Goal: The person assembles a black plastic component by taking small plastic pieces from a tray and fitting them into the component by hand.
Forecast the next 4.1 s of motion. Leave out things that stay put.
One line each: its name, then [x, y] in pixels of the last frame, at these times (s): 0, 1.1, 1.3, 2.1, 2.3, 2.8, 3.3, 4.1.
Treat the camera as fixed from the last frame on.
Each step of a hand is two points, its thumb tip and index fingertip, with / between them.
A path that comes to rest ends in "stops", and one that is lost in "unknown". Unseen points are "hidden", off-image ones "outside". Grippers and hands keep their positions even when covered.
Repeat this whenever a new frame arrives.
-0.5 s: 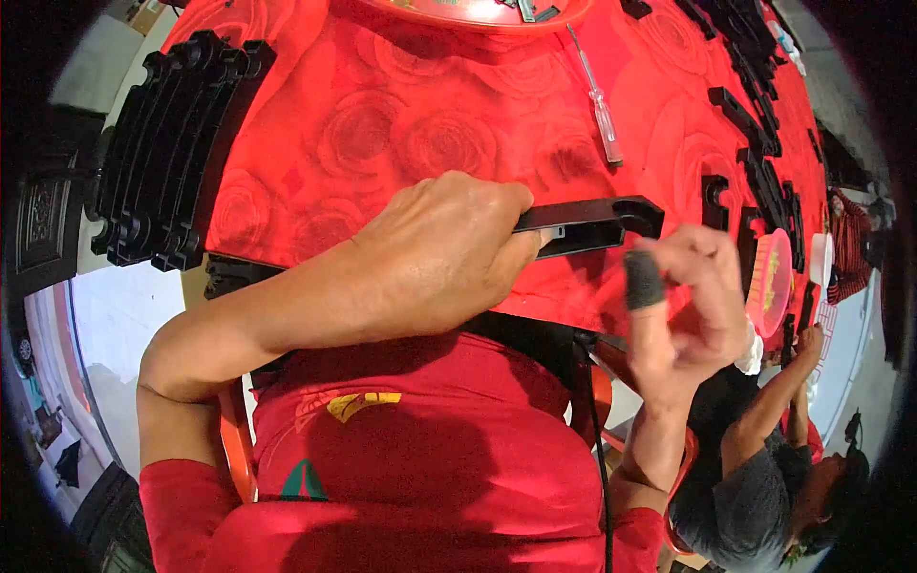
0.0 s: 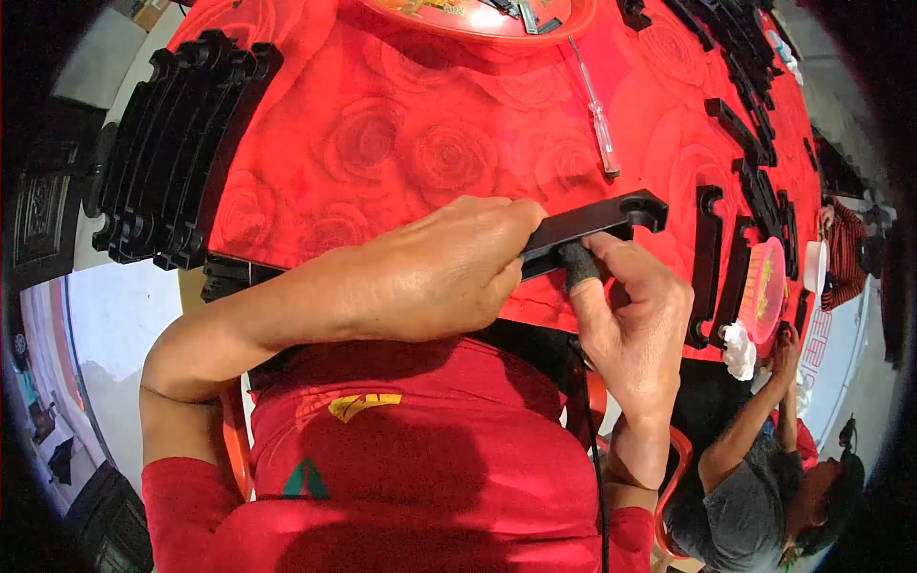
long black plastic component with hooked end: [556, 235] [557, 237] [559, 242] [557, 254] [561, 259] [551, 268] [541, 255] [550, 253]
left hand: [510, 261]/[528, 240] [525, 257]/[522, 240] [537, 259]/[518, 245] [528, 270]/[510, 254] [529, 275]/[513, 258] [513, 283]/[504, 266] [499, 261]/[487, 241] [513, 258]/[499, 240]
right hand: [589, 271]/[590, 239] [581, 269]/[595, 267] [576, 269]/[585, 270] [607, 302]/[608, 269] [635, 294]/[653, 233] [593, 295]/[584, 255] [570, 284]/[563, 253] [582, 279]/[572, 253]

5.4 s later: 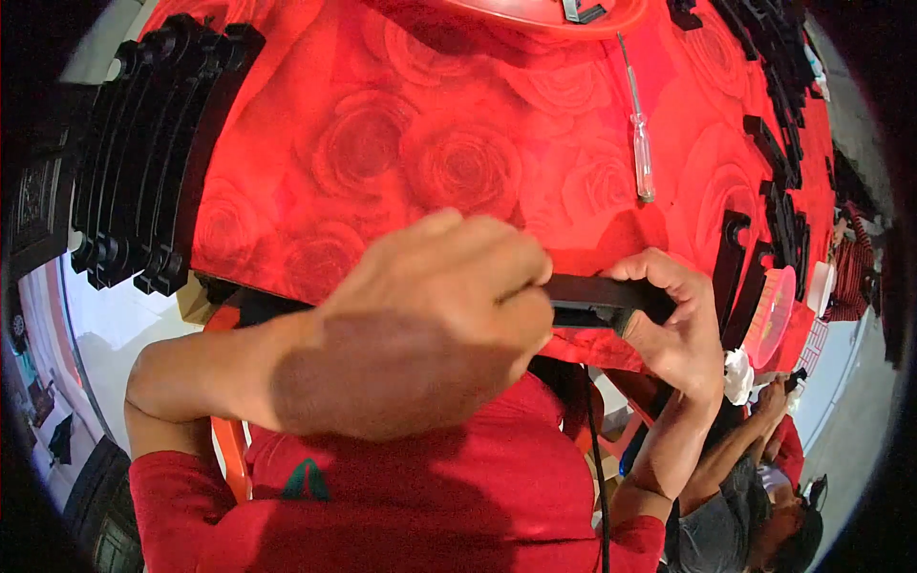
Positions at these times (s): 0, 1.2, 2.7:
long black plastic component with hooked end: [570, 294] [533, 206] [538, 216]
left hand: [492, 331]/[511, 304] [496, 326]/[490, 285] [494, 341]/[524, 272]
right hand: [622, 315]/[614, 284] [560, 260]/[564, 214] [577, 244]/[583, 215]

